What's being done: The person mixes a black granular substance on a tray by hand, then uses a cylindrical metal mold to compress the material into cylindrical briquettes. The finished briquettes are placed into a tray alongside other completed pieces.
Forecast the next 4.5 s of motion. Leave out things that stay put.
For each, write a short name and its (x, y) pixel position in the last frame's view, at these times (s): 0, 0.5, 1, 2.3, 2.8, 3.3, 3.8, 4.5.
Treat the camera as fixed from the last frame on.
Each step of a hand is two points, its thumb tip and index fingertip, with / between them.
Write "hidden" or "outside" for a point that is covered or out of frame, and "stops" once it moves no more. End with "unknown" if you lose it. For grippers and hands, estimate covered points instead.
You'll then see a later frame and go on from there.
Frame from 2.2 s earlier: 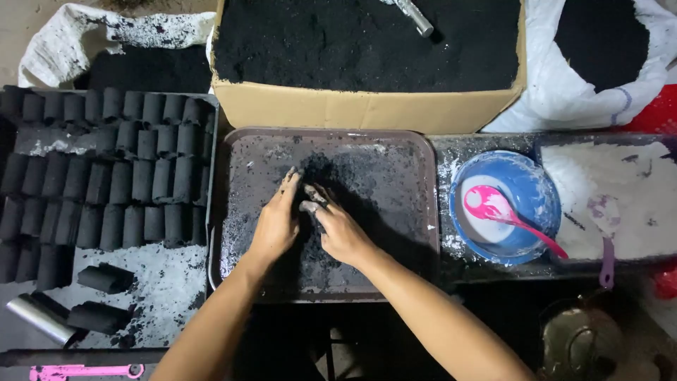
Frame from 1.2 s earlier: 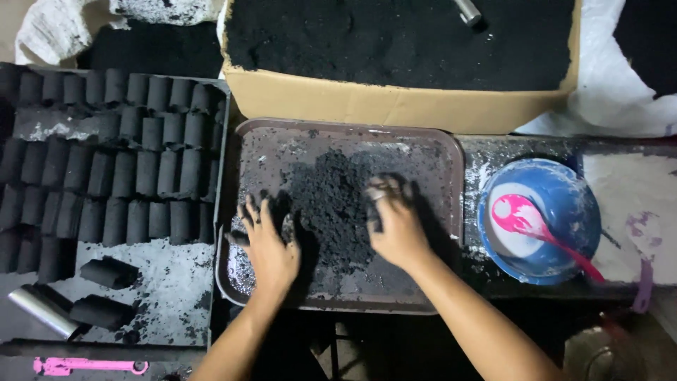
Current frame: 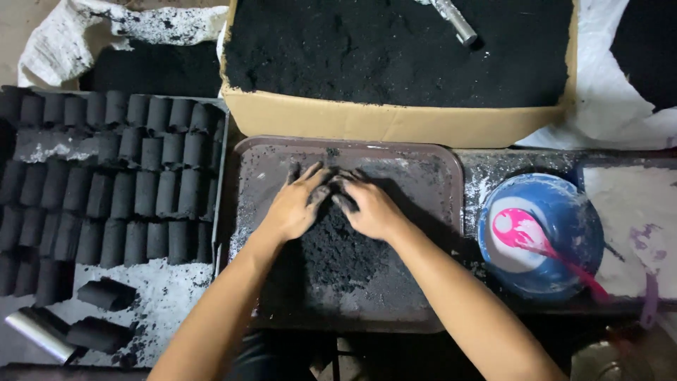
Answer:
left hand: (330, 188)/(335, 169) (361, 175)/(364, 162) (290, 178)/(287, 158) (281, 230)/(270, 201) (309, 226)/(297, 197) (307, 261)/(293, 224) (295, 279)/(276, 240) (344, 362)/(329, 288)
right hand: (335, 200)/(337, 193) (383, 169)/(396, 163) (371, 180)/(379, 175) (386, 205)/(389, 197) (363, 209)/(363, 202) (383, 245)/(386, 241) (382, 284)/(399, 255) (370, 350)/(391, 330)

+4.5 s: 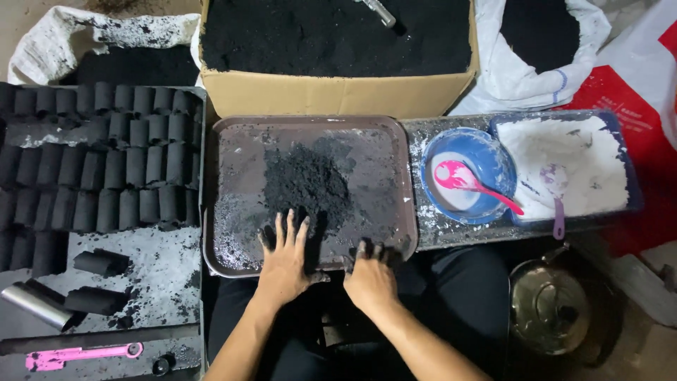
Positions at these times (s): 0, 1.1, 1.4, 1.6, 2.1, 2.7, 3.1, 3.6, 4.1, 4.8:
left hand: (323, 280)/(305, 219) (317, 277)/(299, 223) (316, 279)/(296, 220) (313, 281)/(288, 219) (270, 282)/(254, 218) (128, 254)/(75, 224) (106, 264)/(51, 240) (108, 279)/(55, 256) (174, 274)/(144, 253) (291, 263)/(273, 202)
right hand: (344, 270)/(361, 258) (400, 267)/(394, 257) (399, 272)/(377, 259) (359, 277)/(343, 260) (346, 279)/(330, 262) (289, 286)/(276, 264) (247, 275)/(230, 246) (214, 267)/(215, 237) (241, 275)/(229, 250) (367, 261)/(341, 253)

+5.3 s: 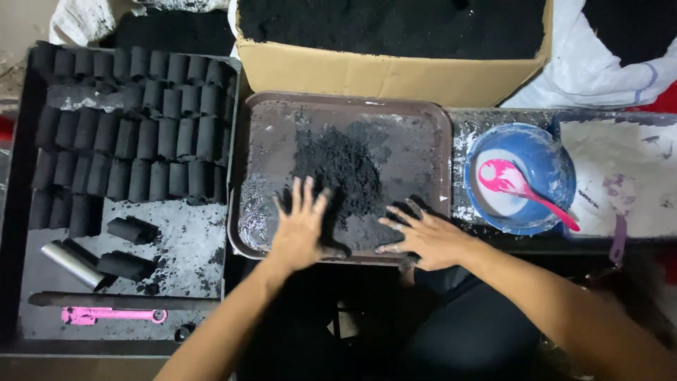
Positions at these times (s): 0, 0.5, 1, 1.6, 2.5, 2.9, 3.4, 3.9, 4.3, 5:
pile of black granular mixture: (337, 173) (337, 173) (341, 175) (335, 177) (332, 172) (333, 183) (333, 165) (324, 163) (329, 166) (333, 181)
left hand: (332, 258)/(328, 192) (337, 207)/(287, 172) (302, 168)/(288, 140) (320, 194)/(330, 155) (328, 163)/(324, 146) (331, 223)/(327, 166) (319, 177)/(326, 147) (335, 181)/(308, 136) (326, 193)/(294, 161) (335, 224)/(327, 161)
right hand: (414, 265)/(386, 251) (389, 222)/(402, 198) (383, 174)/(393, 156) (358, 196)/(338, 168) (338, 160)/(343, 148) (350, 216)/(338, 170) (351, 171)/(341, 138) (330, 154)/(329, 127) (348, 184)/(348, 149) (352, 220)/(331, 165)

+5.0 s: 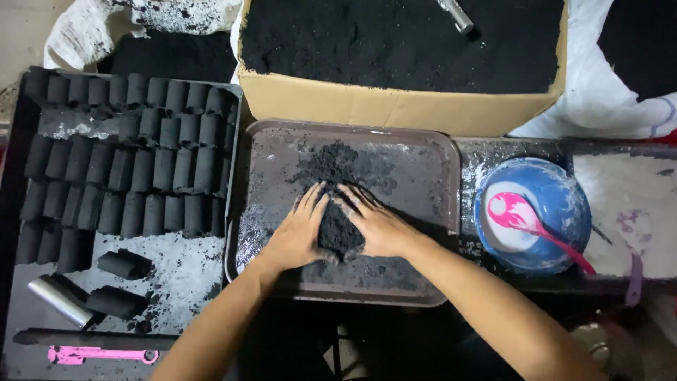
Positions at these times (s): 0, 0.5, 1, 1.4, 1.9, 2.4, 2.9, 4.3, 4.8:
pile of black granular mixture: (336, 210) (333, 200) (334, 193) (335, 191) (336, 201) (333, 200) (337, 207) (333, 201) (336, 191)
left hand: (339, 263)/(331, 196) (316, 218)/(329, 183) (334, 202)/(331, 174) (307, 170)/(321, 188) (303, 198)/(294, 166) (314, 200)/(319, 191) (336, 267)/(316, 200) (296, 204)/(275, 183) (299, 175)/(295, 154)
right hand: (357, 257)/(335, 200) (355, 213)/(339, 184) (352, 182)/(362, 174) (342, 177)/(349, 182) (361, 196)/(369, 179) (349, 205)/(347, 189) (364, 265)/(354, 212) (373, 199)/(388, 181) (386, 177)/(404, 163)

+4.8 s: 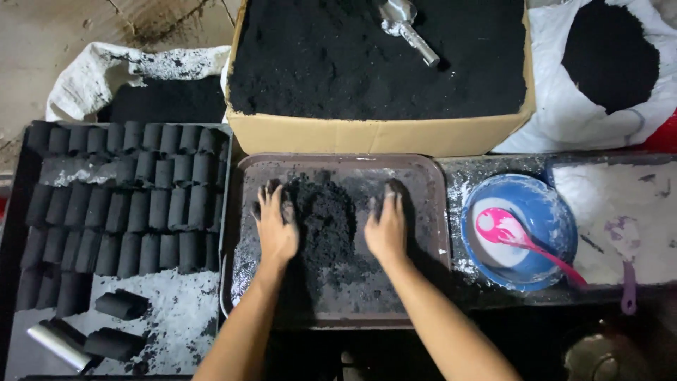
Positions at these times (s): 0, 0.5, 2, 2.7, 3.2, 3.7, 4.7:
pile of black granular mixture: (325, 220) (323, 226) (312, 228) stops
left hand: (288, 208)/(284, 187) (291, 192)/(305, 179) (278, 243)/(275, 217) (287, 246)/(279, 218) stops
right hand: (372, 203)/(388, 189) (327, 206)/(323, 189) (331, 226)/(327, 206) (326, 232)/(321, 211) (325, 201)/(329, 197) (324, 227)/(323, 211) (319, 225)/(322, 218)

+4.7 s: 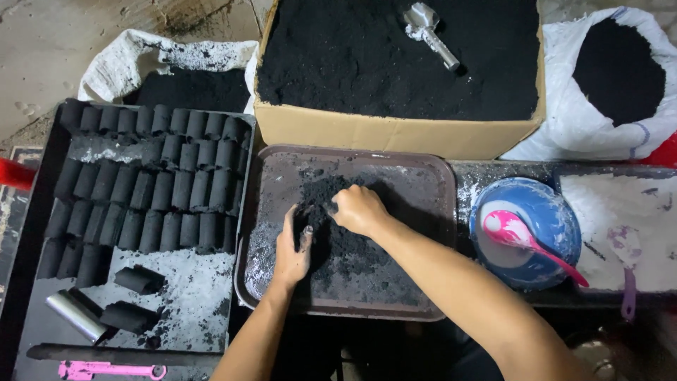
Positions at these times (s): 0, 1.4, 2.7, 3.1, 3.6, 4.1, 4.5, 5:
left hand: (308, 223)/(299, 201) (307, 223)/(302, 200) (335, 257)/(325, 203) (318, 229)/(332, 195) (346, 226)/(322, 179) (324, 229)/(331, 195) (321, 213)/(329, 195) (329, 215)/(330, 209)
right hand: (335, 212)/(338, 206) (346, 223)/(332, 206) (357, 254)/(345, 213) (357, 223)/(347, 201) (337, 199)/(333, 180) (357, 229)/(339, 203) (357, 212)/(355, 190) (355, 221)/(347, 198)

